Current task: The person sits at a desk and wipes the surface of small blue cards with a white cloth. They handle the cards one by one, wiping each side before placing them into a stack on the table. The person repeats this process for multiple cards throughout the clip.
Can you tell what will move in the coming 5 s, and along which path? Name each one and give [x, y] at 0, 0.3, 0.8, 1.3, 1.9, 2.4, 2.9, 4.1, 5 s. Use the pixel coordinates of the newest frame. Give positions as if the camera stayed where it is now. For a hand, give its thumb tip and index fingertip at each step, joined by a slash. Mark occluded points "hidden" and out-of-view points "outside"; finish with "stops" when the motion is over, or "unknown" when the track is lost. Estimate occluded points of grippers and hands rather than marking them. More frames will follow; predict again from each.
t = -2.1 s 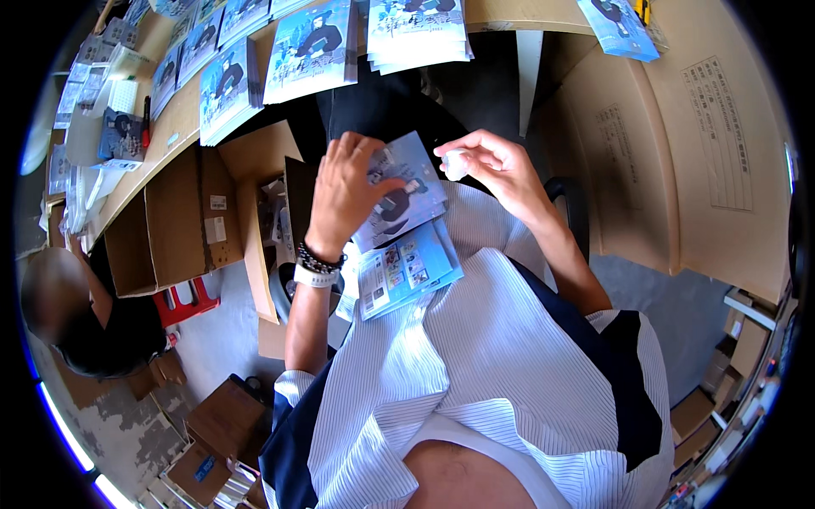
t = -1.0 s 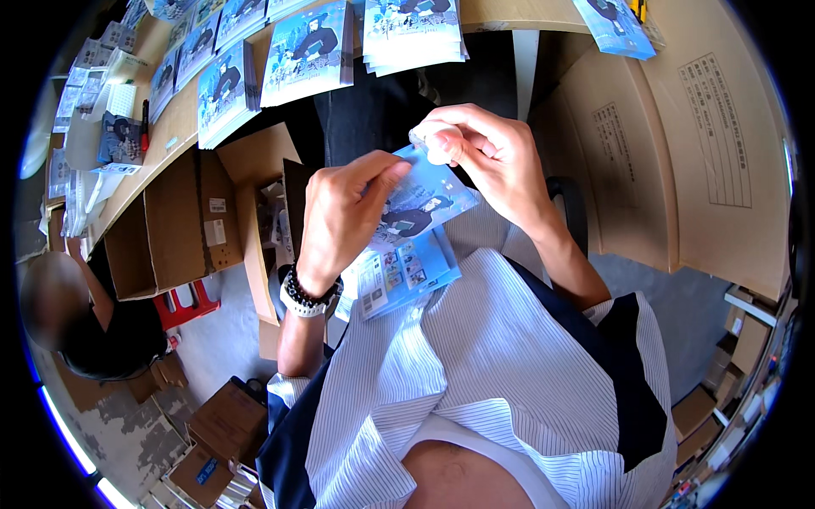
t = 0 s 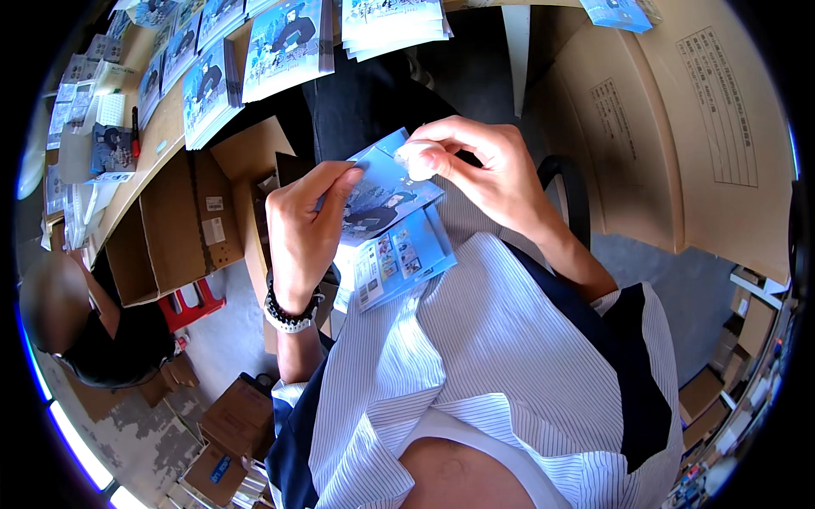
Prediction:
white cloth: [418, 159] [419, 149] [410, 160] [451, 197] [462, 153] [449, 128] [418, 117] [451, 159] [439, 152]
blue illustrated card: [383, 190] [382, 189] [379, 189] [226, 191] [412, 257] [403, 252] [403, 252] hidden hidden
blue illustrated card: hidden hidden hidden [376, 186] [376, 186] [383, 165] [405, 177] [411, 244] [411, 244]
blue illustrated card: hidden hidden hidden hidden hidden [390, 208] hidden [382, 178] [344, 153]
left hand: [356, 175]/[353, 174] [356, 175]/[353, 172] [354, 172]/[352, 169] [188, 173]/[210, 169] [411, 248]/[398, 229] [371, 151]/[359, 141] [392, 160]/[376, 169] [380, 156]/[363, 126] [315, 129]/[309, 142]
right hand: [420, 162]/[412, 142] [420, 151]/[413, 130] [411, 164]/[401, 143] [451, 186]/[440, 171] [464, 152]/[458, 139] [453, 130]/[445, 111] [425, 119]/[414, 92] [452, 159]/[447, 146] [448, 155]/[441, 139]

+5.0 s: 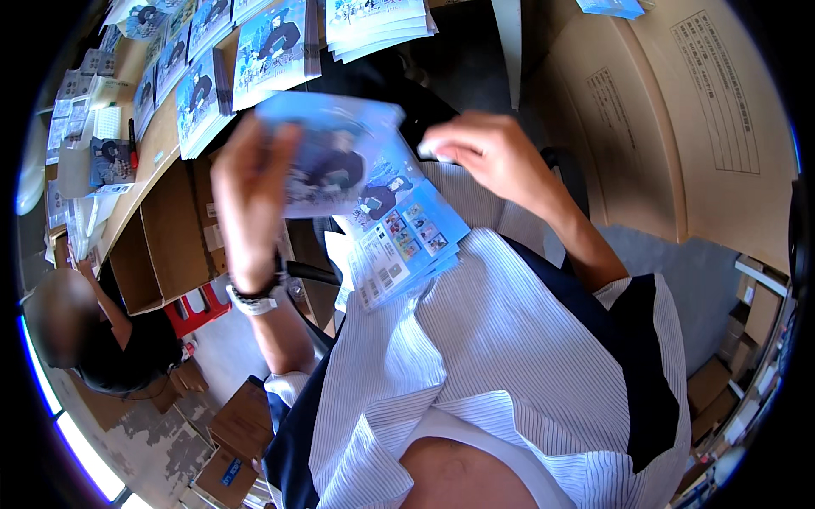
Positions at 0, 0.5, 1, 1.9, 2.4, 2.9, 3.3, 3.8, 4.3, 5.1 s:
white cloth: [429, 149] [462, 145] [450, 133] [474, 145] [453, 148] [442, 139] [427, 103] [431, 119] [467, 128] [425, 112]
blue illustrated card: [329, 155] [411, 244] [397, 232] [397, 232] hidden hidden hidden hidden hidden hidden
blue illustrated card: [385, 188] [385, 188] [348, 140] [303, 164] [393, 229] [393, 229] [393, 229] [393, 229] hidden hidden
blue illustrated card: hidden hidden [375, 170] [375, 170] [382, 158] [357, 152] [402, 152] [384, 148] [397, 234] [385, 229]
blue illustrated card: hidden hidden hidden hidden hidden hidden [362, 117] [362, 117] [362, 117] [391, 162]
left hand: [302, 133]/[298, 146] [408, 224]/[401, 211] [339, 138]/[327, 124] [279, 160]/[269, 142] [383, 174]/[364, 137] [348, 132]/[341, 108] [384, 148]/[379, 128] [364, 139]/[360, 118] [377, 226]/[377, 219] [386, 162]/[372, 156]
right hand: [439, 152]/[431, 135] [463, 146]/[457, 133] [452, 134]/[445, 119] [472, 147]/[465, 133] [455, 147]/[446, 135] [444, 139]/[436, 126] [436, 104]/[424, 78] [436, 122]/[423, 98] [468, 128]/[462, 112] [433, 117]/[419, 90]

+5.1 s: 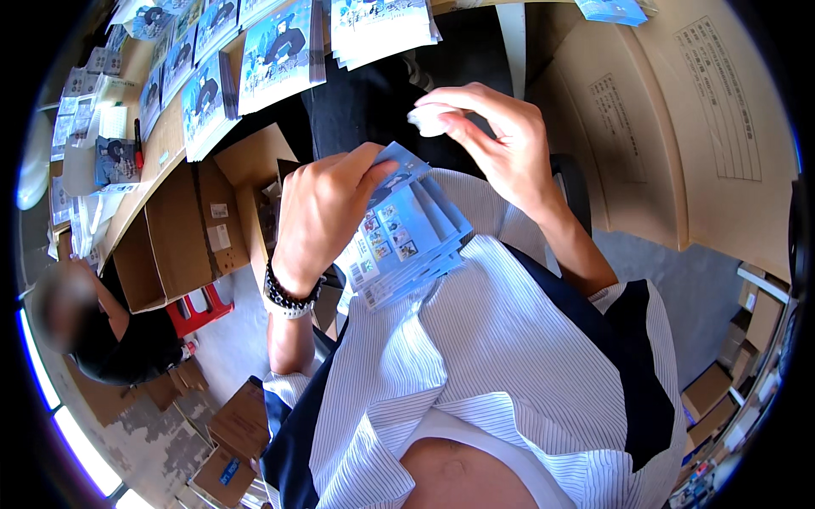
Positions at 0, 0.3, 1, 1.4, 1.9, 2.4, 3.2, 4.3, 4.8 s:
white cloth: [429, 120] [409, 135] [437, 156] [468, 147] [470, 148] [420, 214] [421, 220] outside [602, 55]
blue illustrated card: [395, 169] [396, 167] [286, 167] [397, 228] [388, 222] hidden hidden hidden hidden
stack of blue cards: [404, 246] [404, 246] [404, 246] [404, 246] [403, 233] [362, 178] [395, 173] outside outside
left hand: [390, 168]/[376, 162] [389, 169]/[375, 166] [220, 147]/[234, 150] [406, 244]/[394, 215] [403, 278]/[415, 216] [357, 233]/[347, 190] [393, 198]/[371, 166] [480, 196]/[485, 170] [483, 205]/[492, 183]
right hand: [437, 125]/[423, 98] [417, 139]/[403, 120] [445, 163]/[434, 150] [470, 148]/[464, 135] [473, 148]/[467, 134] [424, 216]/[416, 207] [427, 225]/[421, 216] outside [615, 28]/[596, 33]

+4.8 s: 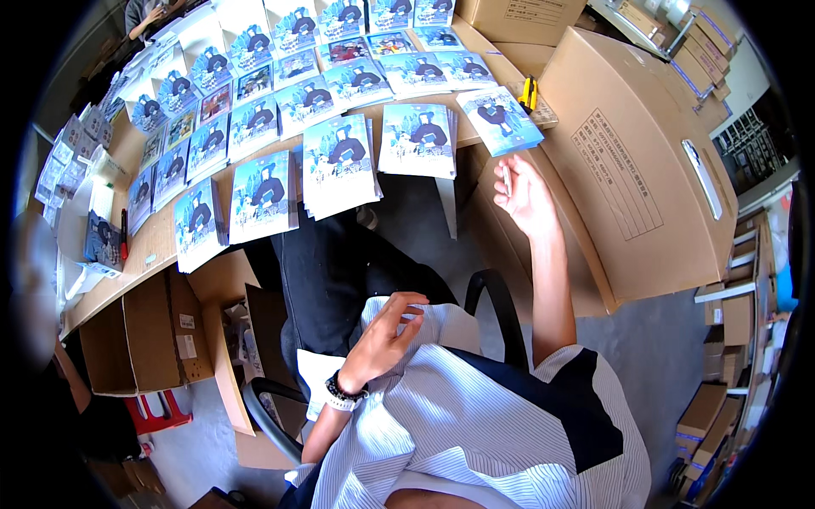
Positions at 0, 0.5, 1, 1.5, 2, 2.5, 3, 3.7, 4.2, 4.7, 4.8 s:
white cloth: [507, 181] hidden hidden hidden [391, 272] [380, 275] [387, 305] [404, 289] [392, 275] [382, 254] [372, 266]
stack of blue cards: [500, 121] [520, 140] [346, 307] [348, 315] [338, 320] stops
blue illustrated card: hidden hidden hidden [349, 313] [359, 318] [362, 315] [327, 309] [357, 383] [350, 377] stops
blue illustrated card: hidden hidden hidden hidden hidden hidden [358, 326] [358, 326] [340, 298] [352, 306] [352, 307]
left hand: [422, 320]/[427, 302] [408, 317]/[418, 303] [259, 296]/[259, 281] [341, 306]/[334, 284] [352, 301]/[353, 295] [356, 299]/[354, 290] [306, 283]/[305, 284] [371, 350]/[371, 342] [335, 284]/[330, 272] [343, 298]/[342, 289] [343, 297]/[341, 288]
right hand: [516, 154]/[502, 163] [541, 153]/[533, 155] [372, 298]/[375, 309] [364, 302]/[373, 292] [389, 276]/[380, 261] [379, 278]/[370, 260] [387, 308]/[377, 294] [403, 292]/[396, 278] [392, 278]/[383, 264] [382, 258]/[373, 237] [375, 270]/[364, 250]

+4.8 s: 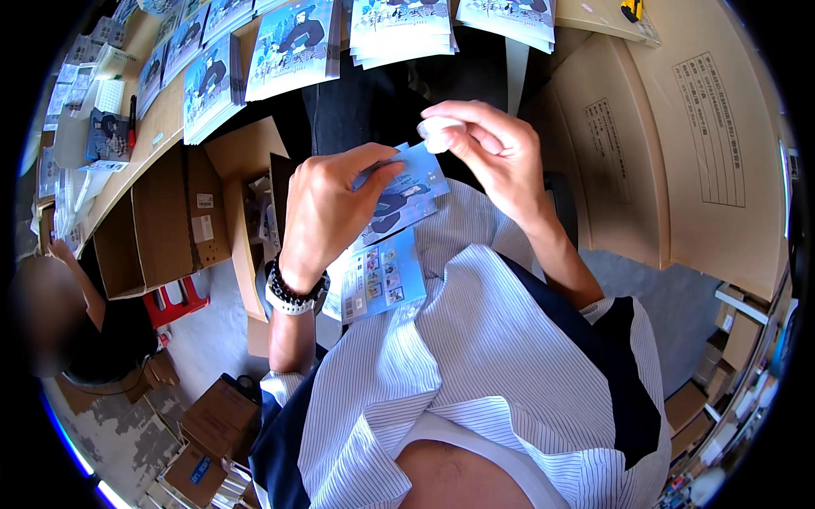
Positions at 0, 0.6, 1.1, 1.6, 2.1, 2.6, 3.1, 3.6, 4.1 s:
white cloth: [437, 134] [428, 146] [445, 194] [461, 167] [441, 189] [435, 189] [441, 176] [450, 129] [435, 185]
blue illustrated card: [400, 186] [394, 196] [255, 149] [391, 273] [380, 276] [403, 266] stops
blue illustrated card: hidden hidden [378, 196] [378, 196] [378, 196] [378, 196] [391, 192] [398, 189] [337, 151]
left hand: [389, 171]/[387, 159] [381, 172]/[381, 160] [198, 136]/[192, 121] [399, 288]/[400, 265] [355, 272]/[334, 262] [357, 273]/[332, 245] [399, 170]/[390, 140] [397, 168]/[395, 157] [297, 117]/[296, 109]
right hand: [439, 140]/[428, 111] [426, 153]/[416, 124] [448, 197]/[440, 183] [460, 169]/[454, 153] [438, 185]/[433, 181] [427, 190]/[424, 185] [434, 171]/[434, 169] [450, 130]/[442, 113] [432, 188]/[425, 178]

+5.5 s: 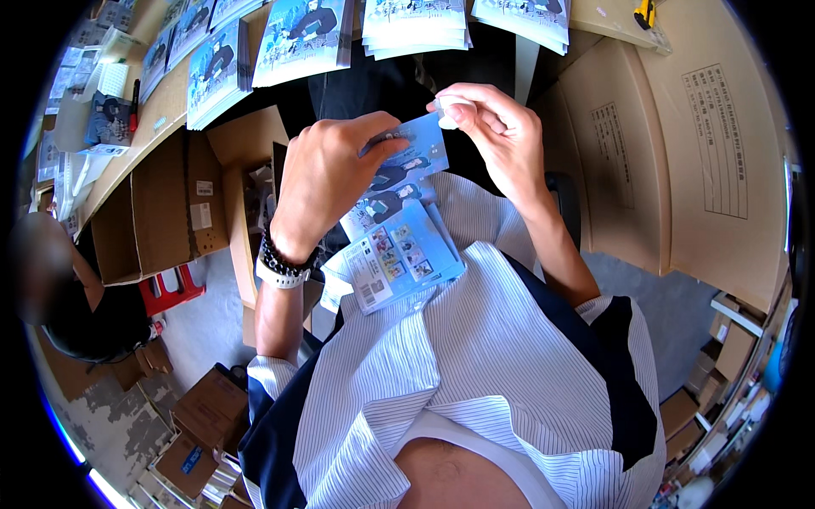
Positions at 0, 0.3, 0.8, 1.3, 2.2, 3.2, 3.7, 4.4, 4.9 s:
white cloth: [450, 112] [441, 110] [443, 159] [476, 154] [437, 121] [471, 155] [461, 136] [440, 131] [451, 146]
blue illustrated card: [401, 153] [403, 158] [351, 133] [409, 253] [401, 249] hidden hidden hidden hidden
blue illustrated card: [386, 201] [386, 201] [386, 201] [386, 201] [409, 163] [406, 243] stops
blue illustrated card: hidden hidden hidden hidden hidden [373, 172] [384, 140] [410, 173] [420, 184]
left hand: [393, 147]/[390, 133] [394, 152]/[392, 139] [311, 115]/[311, 109] [408, 280]/[411, 267] [401, 153]/[397, 143] [403, 219]/[397, 191] [378, 133]/[372, 120] [396, 153]/[395, 142] [403, 164]/[405, 153]
right hand: [450, 113]/[441, 96] [442, 110]/[430, 91] [442, 165]/[434, 150] [474, 150]/[469, 137] [435, 123]/[428, 99] [469, 153]/[465, 140] [459, 134]/[454, 119] [436, 134]/[429, 110] [448, 148]/[442, 125]

